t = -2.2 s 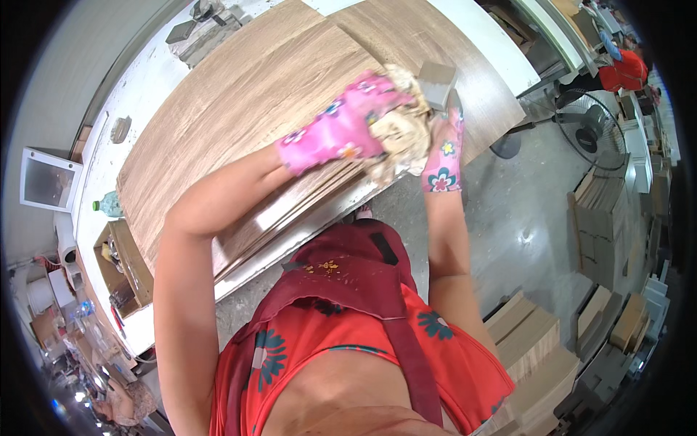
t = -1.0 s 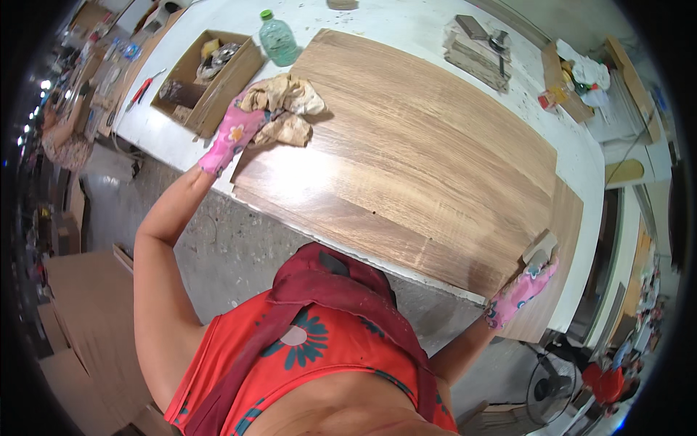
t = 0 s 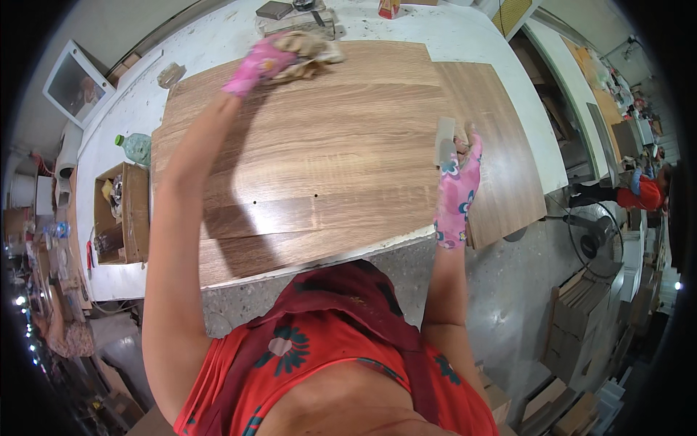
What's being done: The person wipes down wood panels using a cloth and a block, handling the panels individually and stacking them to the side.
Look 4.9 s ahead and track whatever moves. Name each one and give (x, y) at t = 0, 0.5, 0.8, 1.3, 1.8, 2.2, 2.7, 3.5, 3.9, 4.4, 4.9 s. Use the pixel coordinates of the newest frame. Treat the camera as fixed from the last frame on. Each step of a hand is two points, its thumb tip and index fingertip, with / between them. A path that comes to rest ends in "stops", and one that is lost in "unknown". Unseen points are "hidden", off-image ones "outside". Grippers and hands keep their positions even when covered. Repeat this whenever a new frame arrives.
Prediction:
crumpled beige cloth: (308, 54) (355, 191) (163, 145) (282, 139) (392, 169) (239, 115) (475, 100) (490, 197) (452, 188) (352, 192) (371, 198)
grey sanding block: (444, 141) (473, 138) (458, 129) (487, 181) (525, 250) (514, 255) (520, 307) (516, 284) (518, 238) (542, 182) (160, 264)
wood-grain panel: (305, 142) (333, 151) (315, 135) (341, 149) (393, 191) (390, 177) (492, 206) (491, 190) (492, 153) (437, 242) (437, 242)
left hand: (298, 57)/(287, 35) (339, 181)/(366, 152) (152, 160)/(155, 158) (262, 144)/(265, 112) (377, 174)/(383, 142) (217, 127)/(212, 112) (467, 95)/(475, 75) (490, 189)/(508, 181) (422, 209)/(466, 164) (343, 198)/(349, 164) (360, 194)/(364, 154)
right hand: (448, 154)/(471, 128) (471, 149)/(493, 140) (464, 136)/(479, 122) (485, 199)/(495, 182) (527, 266)/(536, 251) (517, 268)/(526, 251) (517, 313)/(523, 306) (516, 284)/(519, 282) (521, 242)/(516, 229) (546, 197)/(549, 189) (164, 266)/(150, 248)

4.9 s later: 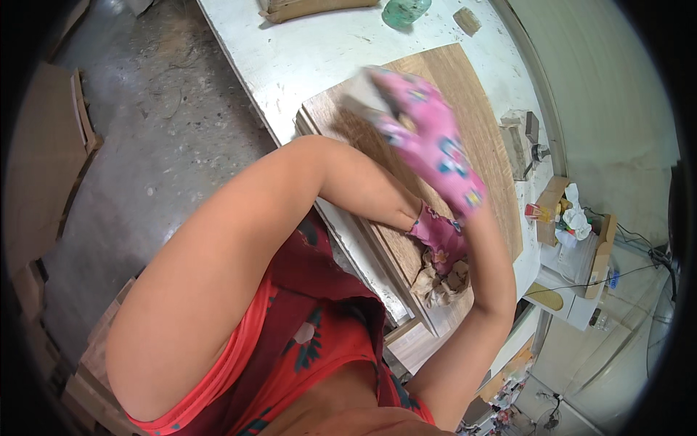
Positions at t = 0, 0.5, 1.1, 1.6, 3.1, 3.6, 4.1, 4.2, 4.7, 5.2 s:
crumpled beige cloth: (441, 281) (440, 284) (442, 281) (418, 276) (447, 266) (445, 260) (465, 195) (472, 207) (470, 228) (468, 237)
grey sanding block: (362, 95) (392, 60) (369, 66) (449, 34) (466, 310) (434, 333) (428, 331) (435, 348) (480, 294) (508, 262)
left hand: (443, 273)/(471, 268) (441, 274)/(472, 270) (441, 271)/(472, 272) (433, 272)/(461, 273) (436, 256)/(466, 264) (443, 250)/(472, 243) (460, 186)/(467, 166) (470, 198)/(476, 181) (462, 223)/(488, 200) (457, 228)/(489, 210)
right hand: (374, 112)/(376, 74) (399, 70)/(396, 50) (376, 80)/(374, 60) (449, 43)/(457, 44) (459, 321)/(474, 311) (423, 342)/(443, 344) (423, 335)/(434, 336) (430, 351)/(442, 353) (478, 302)/(487, 298) (507, 268)/(516, 265)

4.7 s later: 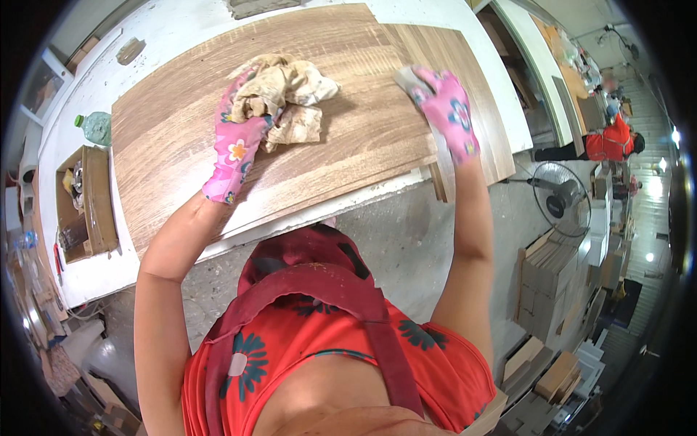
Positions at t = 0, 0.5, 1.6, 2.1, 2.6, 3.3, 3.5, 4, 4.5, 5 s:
crumpled beige cloth: (285, 96) (293, 102) (166, 123) (150, 128) (135, 133) (337, 181) (420, 154) (340, 206) (131, 209) (122, 96)
grey sanding block: (408, 81) (381, 31) (255, 227) (149, 274) (447, 160) (449, 116) (464, 132) (448, 123) (408, 100) (398, 102)
wood-grain panel: (267, 118) (267, 118) (267, 118) (267, 118) (267, 118) (265, 116) (260, 106) (251, 118) (259, 119) (255, 133)
left hand: (273, 110)/(254, 71) (277, 118)/(264, 71) (130, 161)/(120, 152) (133, 164)/(128, 151) (123, 151)/(124, 137) (308, 213)/(353, 159) (401, 175)/(442, 134) (343, 214)/(372, 174) (129, 225)/(108, 200) (111, 106)/(107, 98)
right hand: (417, 88)/(419, 72) (386, 35)/(392, 19) (277, 241)/(258, 225) (160, 279)/(161, 270) (450, 175)/(454, 147) (464, 127)/(460, 114) (438, 151)/(458, 140) (435, 142)/(457, 127) (412, 105)/(422, 87) (403, 109)/(412, 88)

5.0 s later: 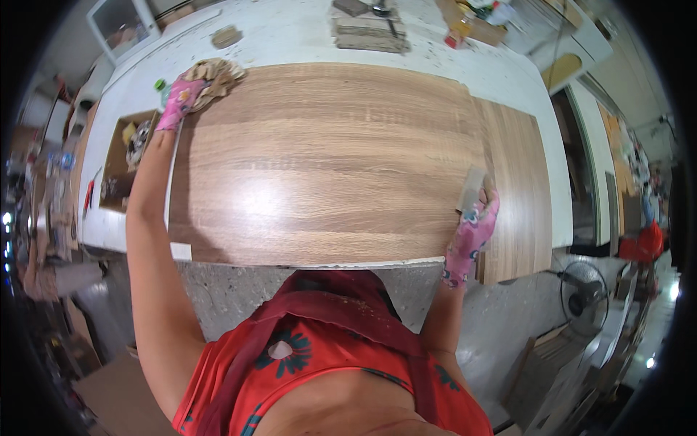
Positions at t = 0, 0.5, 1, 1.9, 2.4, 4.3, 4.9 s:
crumpled beige cloth: (218, 78) (403, 80) (466, 201) (171, 121) (94, 82) (344, 274) (342, 260)
grey sanding block: (472, 189) (476, 186) (507, 207) (458, 118) (579, 92) (188, 243) (193, 165)
wood-grain panel: (327, 161) (328, 159) (335, 143) (322, 133) (345, 50) (350, 153) (350, 153)
left hand: (204, 83)/(203, 73) (390, 81)/(389, 58) (450, 206)/(481, 189) (166, 126)/(174, 124) (84, 113)/(86, 96) (340, 287)/(349, 257) (345, 286)/(351, 248)
right hand: (475, 197)/(487, 179) (475, 199)/(495, 185) (502, 234)/(507, 216) (461, 131)/(471, 116) (589, 102)/(579, 84) (200, 233)/(185, 229) (203, 164)/(204, 156)

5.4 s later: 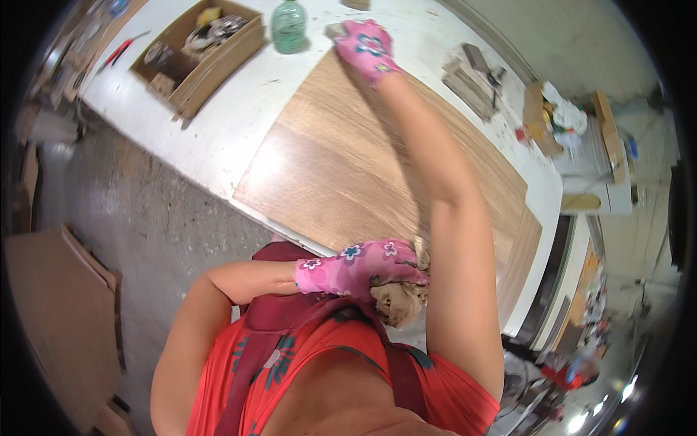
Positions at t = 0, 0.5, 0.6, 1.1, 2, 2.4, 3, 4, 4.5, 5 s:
crumpled beige cloth: (401, 294) (386, 303) (391, 305) (411, 294) (409, 292) (406, 291) (405, 293) (427, 212) (442, 214) (449, 211)
grey sanding block: (337, 32) (336, 34) (356, 42) (505, 152) (507, 242) (477, 323) (528, 178) (452, 298) (468, 304) (440, 292)
left hand: (384, 300)/(425, 281) (373, 285)/(412, 298) (377, 286)/(415, 299) (386, 286)/(426, 299) (386, 293)/(428, 299) (383, 292)/(422, 293) (379, 291)/(425, 296) (423, 198)/(427, 184) (441, 210)/(448, 201) (442, 203)/(452, 195)
right hand: (334, 39)/(342, 35) (342, 44)/(344, 45) (363, 57)/(365, 58) (508, 161)/(509, 156) (505, 253)/(517, 241) (473, 334)/(489, 317) (528, 185)/(530, 177) (446, 311)/(457, 304) (453, 308)/(475, 304) (437, 310)/(447, 296)

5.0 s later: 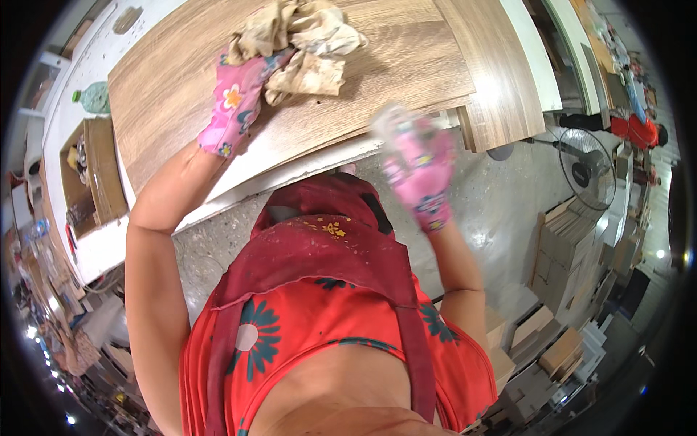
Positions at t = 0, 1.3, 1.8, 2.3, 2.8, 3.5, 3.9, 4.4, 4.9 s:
crumpled beige cloth: (305, 46) (160, 102) (220, 182) (418, 104) (450, 95) (145, 174) (154, 43) outside (173, 160)
grey sanding block: (392, 125) (298, 160) (478, 51) (482, 55) (536, 103) (455, 22) (448, 21) (460, 18) (431, 10)
wood-grain panel: (283, 71) (283, 71) (283, 71) (287, 38) (262, 51) (252, 62) (273, 63) (278, 51) (275, 48)
left hand: (283, 49)/(291, 31) (140, 113)/(127, 91) (221, 211)/(231, 161) (387, 125)/(440, 83) (434, 124)/(472, 88) (147, 189)/(126, 161) (148, 46)/(146, 42) outside (184, 155)/(164, 128)
right hand: (406, 148)/(409, 123) (317, 171)/(308, 141) (474, 69)/(492, 43) (485, 79)/(488, 67) (520, 100)/(534, 104) (456, 32)/(471, 18) (447, 37)/(469, 18) (461, 29)/(482, 22) (433, 20)/(461, 9)

